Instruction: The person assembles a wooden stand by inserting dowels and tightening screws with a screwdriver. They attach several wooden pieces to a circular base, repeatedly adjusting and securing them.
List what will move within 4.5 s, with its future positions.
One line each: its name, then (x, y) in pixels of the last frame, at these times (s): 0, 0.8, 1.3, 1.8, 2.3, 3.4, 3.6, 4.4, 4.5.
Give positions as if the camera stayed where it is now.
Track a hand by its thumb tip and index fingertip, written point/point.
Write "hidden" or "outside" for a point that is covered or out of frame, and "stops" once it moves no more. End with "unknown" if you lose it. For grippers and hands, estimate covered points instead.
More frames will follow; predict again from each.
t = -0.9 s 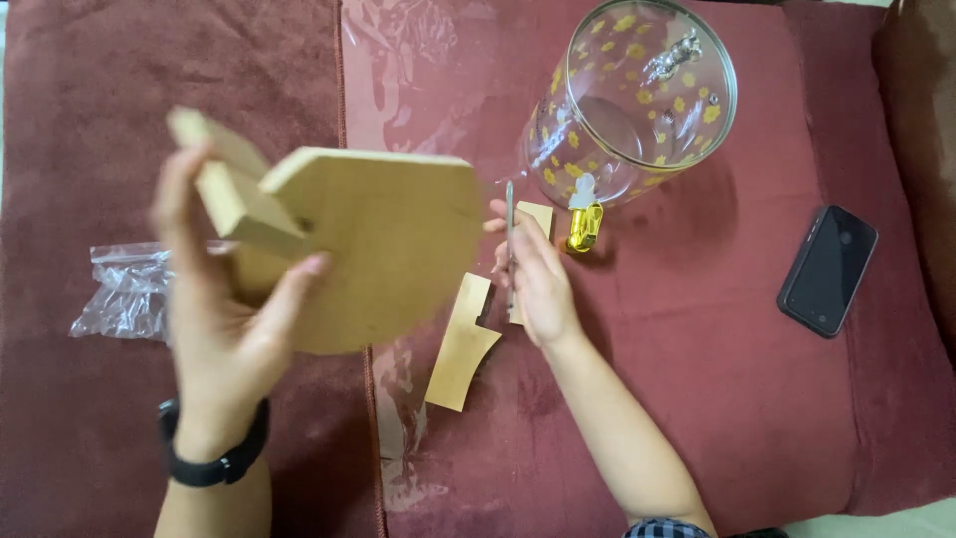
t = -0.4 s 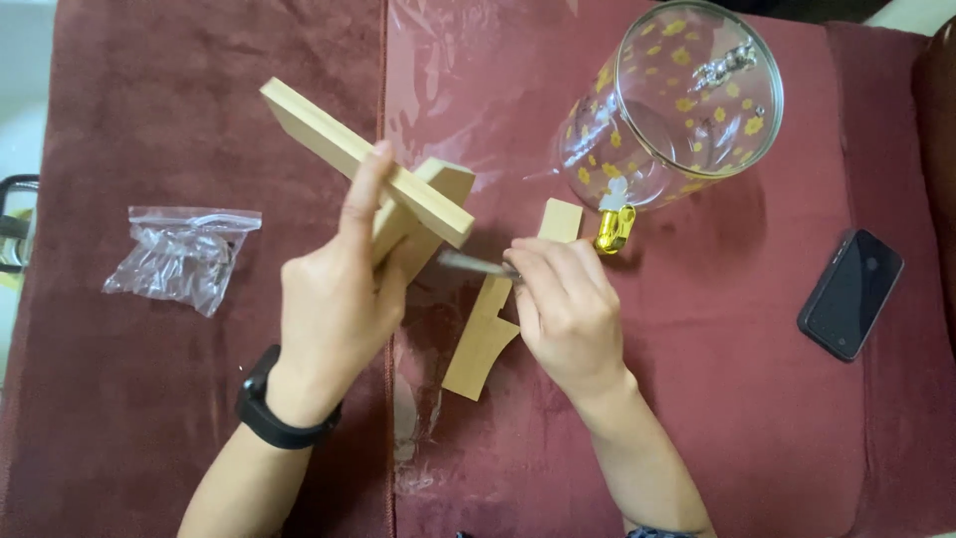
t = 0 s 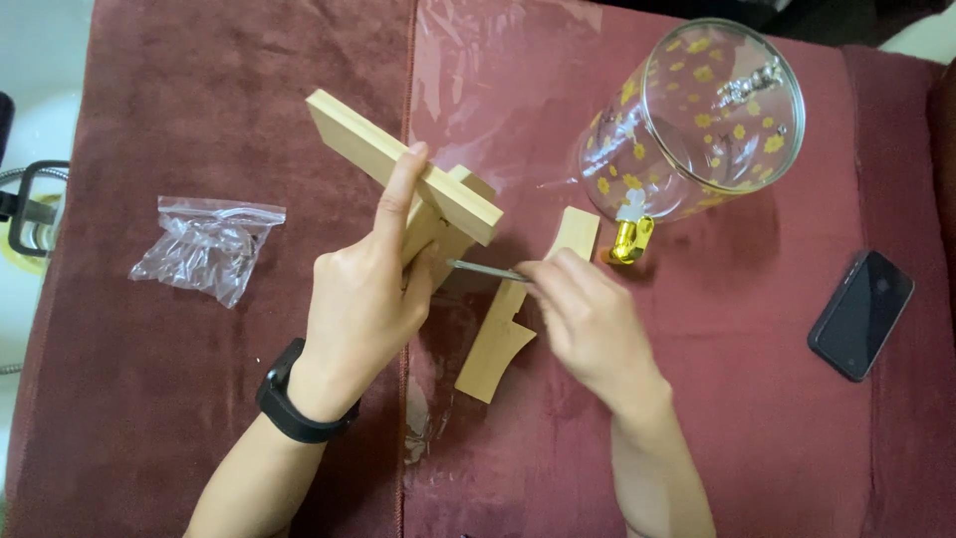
round wooden base with attached leg: (433, 221) (445, 222) (446, 221) (445, 218) (444, 217) (453, 224) (460, 222) stops
small metal screwdriver: (506, 273) (526, 267) (530, 265) (530, 266) (532, 276) hidden hidden (516, 277) (515, 285)
left hand: (410, 255)/(413, 154) (407, 263)/(432, 163) (419, 259)/(439, 167) (410, 260)/(438, 171) (409, 258)/(467, 186) (415, 254)/(510, 224) (422, 249)/(511, 215) (450, 266)/(489, 197) (450, 271)/(487, 195)
right hand: (535, 287)/(522, 269) (551, 263)/(534, 248) (547, 264)/(541, 261) (551, 267)/(546, 262) (544, 274)/(542, 281) (507, 301)/(512, 325) (514, 296)/(510, 320) (520, 286)/(512, 310) (519, 290)/(508, 312)

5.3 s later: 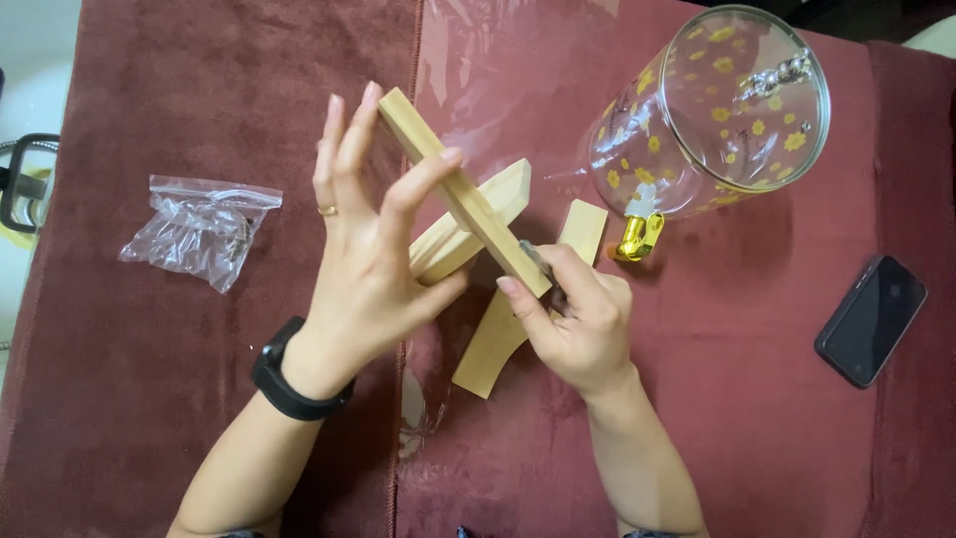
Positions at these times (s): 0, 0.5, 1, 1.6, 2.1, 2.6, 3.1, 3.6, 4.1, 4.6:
round wooden base with attached leg: (466, 220) (394, 197) (422, 209) (424, 209) (438, 213) (488, 252) (494, 260) (493, 263) (502, 279) (494, 278)
small metal screwdriver: (545, 271) (540, 239) hidden hidden hidden hidden hidden hidden hidden hidden
left hand: (464, 250)/(455, 153) (389, 216)/(309, 70) (430, 242)/(366, 124) (428, 238)/(365, 126) (449, 247)/(405, 144) (479, 273)/(496, 207) (492, 297)/(484, 205) (488, 298)/(467, 197) (498, 315)/(484, 217) (490, 306)/(466, 202)
right hand: (508, 277)/(526, 265) (534, 251)/(517, 208) (540, 268)/(524, 260) (526, 260)/(521, 260) (523, 270)/(524, 279) (539, 323)/(543, 334) (555, 331)/(538, 333) (543, 323)/(523, 319) (574, 341)/(546, 351) (567, 326)/(573, 356)

